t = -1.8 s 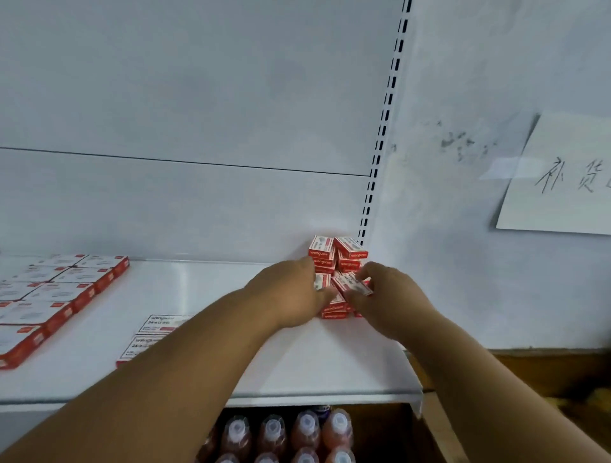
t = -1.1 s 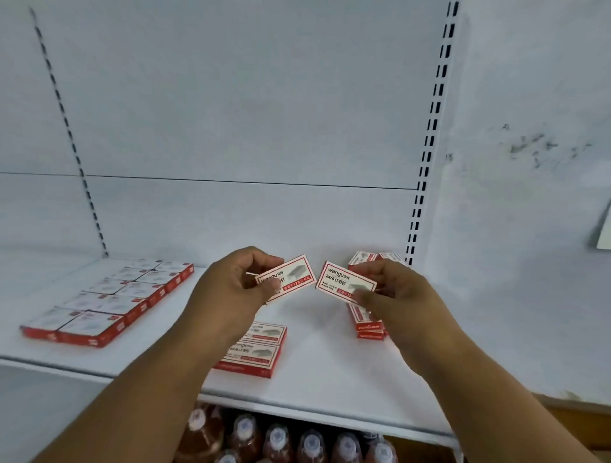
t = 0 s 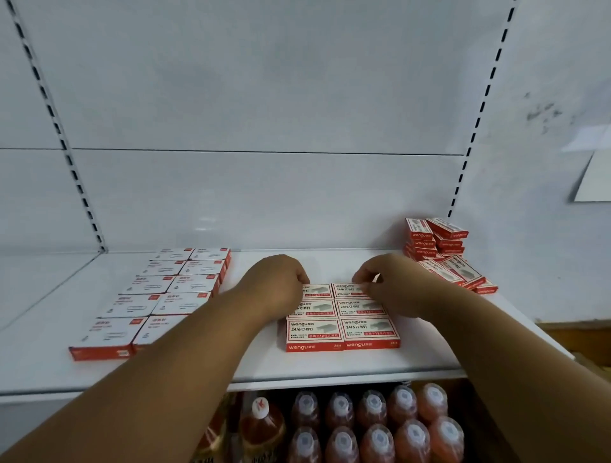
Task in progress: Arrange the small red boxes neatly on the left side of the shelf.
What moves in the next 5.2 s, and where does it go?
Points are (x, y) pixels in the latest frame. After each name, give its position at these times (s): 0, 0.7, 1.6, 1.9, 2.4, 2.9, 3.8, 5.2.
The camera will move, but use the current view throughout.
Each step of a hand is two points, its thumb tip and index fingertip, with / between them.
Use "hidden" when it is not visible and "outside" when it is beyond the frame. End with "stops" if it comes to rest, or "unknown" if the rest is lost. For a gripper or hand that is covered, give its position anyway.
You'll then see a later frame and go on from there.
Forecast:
small red and white staple box: (441, 272) (441, 272) (441, 272) (441, 272) (444, 267) (389, 238) (316, 277) hidden
small red and white staple box: (463, 270) (463, 270) (463, 270) (463, 270) (466, 266) (445, 243) (345, 275) hidden
left hand: (296, 280)/(310, 284) (343, 333)/(324, 285) (392, 295)/(381, 262) (437, 279)/(438, 269) (456, 281)/(443, 246) (383, 238)/(377, 215) (303, 270)/(303, 273) (390, 260)/(385, 252)
right hand: (363, 284)/(353, 283) (352, 317)/(345, 279) (417, 276)/(408, 257) (461, 274)/(456, 258) (469, 277)/(471, 265) (458, 254)/(466, 241) (359, 268)/(350, 275) (428, 260)/(422, 257)

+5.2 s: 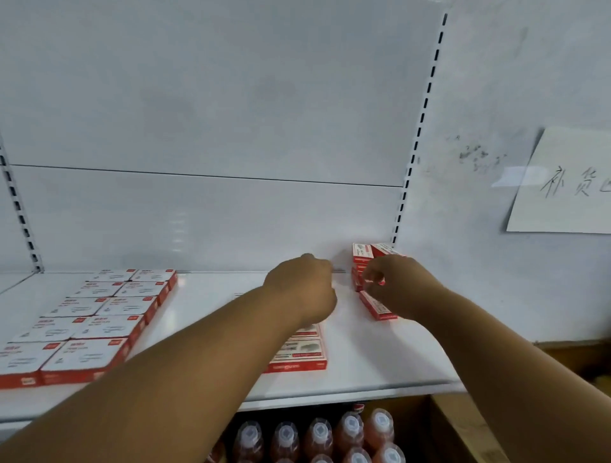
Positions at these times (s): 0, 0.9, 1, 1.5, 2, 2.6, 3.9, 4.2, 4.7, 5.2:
small red and white staple box: (377, 305) (346, 276) (334, 277) (264, 259) (263, 256) (259, 281) hidden hidden hidden (253, 285)
small red and white staple box: hidden (382, 277) (368, 273) (318, 268) (298, 258) (294, 278) hidden hidden (292, 285) (292, 285)
small red and white staple box: (362, 252) (362, 252) (362, 252) (362, 252) (362, 252) (362, 252) (364, 252) (356, 248) (310, 257) (252, 333)
small red and white staple box: (384, 250) (384, 250) (384, 250) (384, 250) (384, 250) (384, 250) (385, 250) (387, 240) (362, 250) (304, 330)
left hand: (328, 283)/(325, 275) (367, 301)/(354, 257) (355, 303)/(346, 253) (258, 261)/(275, 234) (257, 259)/(264, 234) (248, 268)/(263, 268) (364, 241)/(351, 253) (354, 244)/(347, 234) (305, 251)/(312, 240) (239, 319)/(243, 315)
right hand: (366, 283)/(362, 280) (372, 295)/(374, 272) (358, 293)/(358, 269) (317, 272)/(308, 260) (302, 273)/(297, 247) (301, 275)/(295, 272) (383, 249)/(392, 243) (395, 244)/(393, 225) (372, 255)/(370, 243) (310, 323)/(306, 316)

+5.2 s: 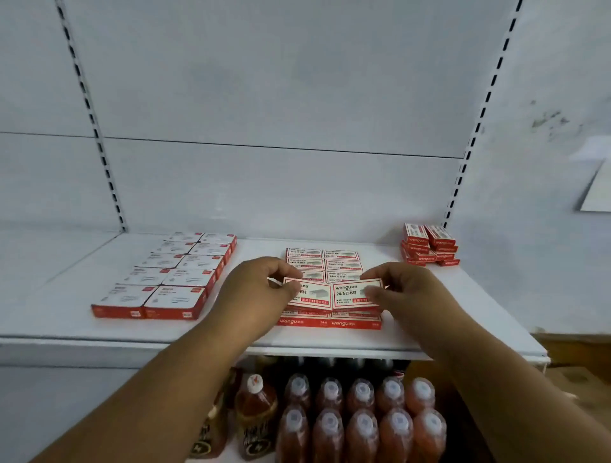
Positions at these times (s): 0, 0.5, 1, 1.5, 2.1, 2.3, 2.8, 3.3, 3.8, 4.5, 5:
small red and white staple box: (416, 232) (416, 232) (416, 232) (416, 232) (416, 232) (418, 233) (397, 235) (374, 230) (304, 277) (311, 285) (312, 283)
small red and white staple box: (440, 235) (440, 235) (440, 235) (440, 235) (440, 235) (442, 235) (432, 232) (419, 237) (353, 279) (347, 286) (347, 284)
left hand: (298, 279)/(302, 276) (310, 317)/(314, 286) (308, 318)/(313, 290) (319, 317)/(314, 288) (418, 264)/(409, 246) (426, 235)/(413, 229) (407, 237)/(388, 220) (373, 221)/(384, 216) (288, 263)/(298, 258) (321, 290)/(323, 282) (324, 289)/(322, 284)
right hand: (364, 288)/(360, 281) (348, 321)/(345, 299) (351, 322)/(349, 303) (347, 321)/(346, 299) (438, 265)/(436, 260) (443, 241)/(443, 234) (443, 242)/(450, 235) (439, 240)/(430, 234) (368, 264)/(358, 263) (344, 290)/(342, 283) (345, 288)/(342, 283)

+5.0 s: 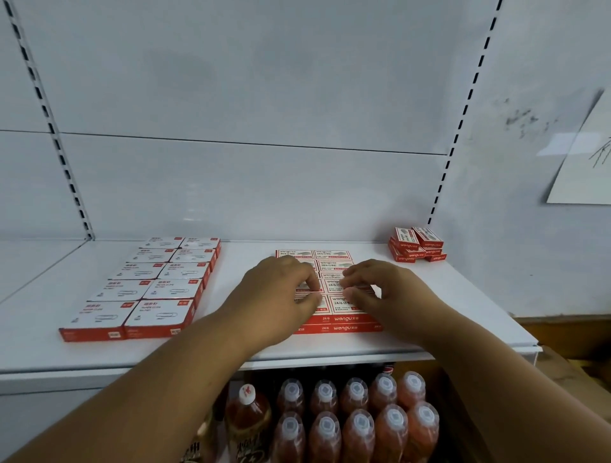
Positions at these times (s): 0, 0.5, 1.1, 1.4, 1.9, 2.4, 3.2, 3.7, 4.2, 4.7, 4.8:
small red and white staple box: (407, 236) (407, 236) (411, 235) (407, 228) (328, 233) (297, 265) (305, 270) stops
small red and white staple box: (428, 236) (426, 234) (425, 232) (432, 226) (375, 232) (339, 267) stops
left hand: (323, 292)/(320, 287) (397, 256)/(397, 250) (414, 239)/(396, 243) (393, 236)/(399, 230) (311, 227)/(314, 220) (276, 257)/(286, 254) (316, 257)/(328, 238) (409, 239)/(396, 238) (415, 250)/(401, 242) (395, 244)/(399, 239) (392, 241)/(394, 236)
right hand: (344, 290)/(339, 285) (418, 246)/(417, 245) (425, 238)/(436, 235) (439, 233)/(443, 222) (387, 239)/(384, 225) (352, 259)/(337, 262) (359, 247)/(360, 248) (427, 244)/(427, 236) (424, 248)/(429, 241) (421, 253)/(420, 237) (419, 255)/(415, 225)

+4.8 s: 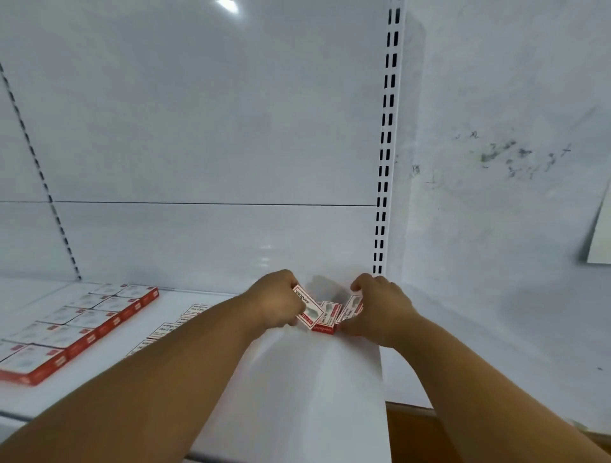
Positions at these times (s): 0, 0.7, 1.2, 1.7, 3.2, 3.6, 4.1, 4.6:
small red and white staple box: (306, 306) (212, 267) (176, 284) (193, 315) hidden hidden (193, 314) (193, 314)
small red and white staple box: (351, 306) (278, 272) (211, 289) (229, 318) hidden hidden (232, 318) (232, 318)
small red and white staple box: (327, 316) (327, 316) (327, 316) (327, 316) (333, 310) (300, 279) (196, 285) (206, 303)
small red and white staple box: (252, 329) (252, 329) (252, 329) (252, 329) (350, 314) (334, 287) (229, 297) (214, 307)
left hand: (296, 305)/(302, 300) (204, 268)/(215, 256) (172, 282)/(180, 271) (189, 306)/(194, 308) (336, 323)/(323, 307) (288, 293)/(292, 262) (185, 299)/(201, 272) (189, 306)/(202, 299)
right hand: (337, 325)/(352, 286) (278, 269)/(280, 258) (214, 288)/(209, 278) (229, 313)/(227, 312) (357, 321)/(367, 308) (342, 305)/(344, 271) (253, 308)/(253, 297) (246, 303)/(248, 309)

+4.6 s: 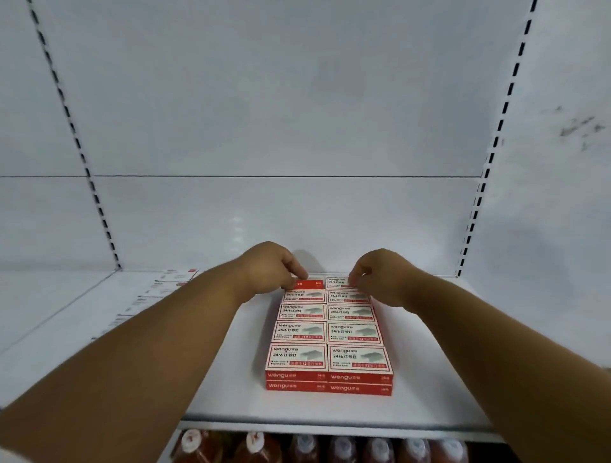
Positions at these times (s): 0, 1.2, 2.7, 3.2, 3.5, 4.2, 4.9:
left hand: (292, 286)/(305, 278) (298, 280)/(307, 267) (305, 372)/(281, 346) (297, 367)/(286, 341) (297, 374)/(284, 342) (307, 372)/(316, 339) (289, 371)/(296, 345)
right hand: (354, 279)/(355, 286) (349, 275)/(348, 275) (370, 375)/(395, 377) (374, 375)/(405, 391) (372, 378)/(404, 386) (361, 383)/(360, 357) (371, 384)/(374, 366)

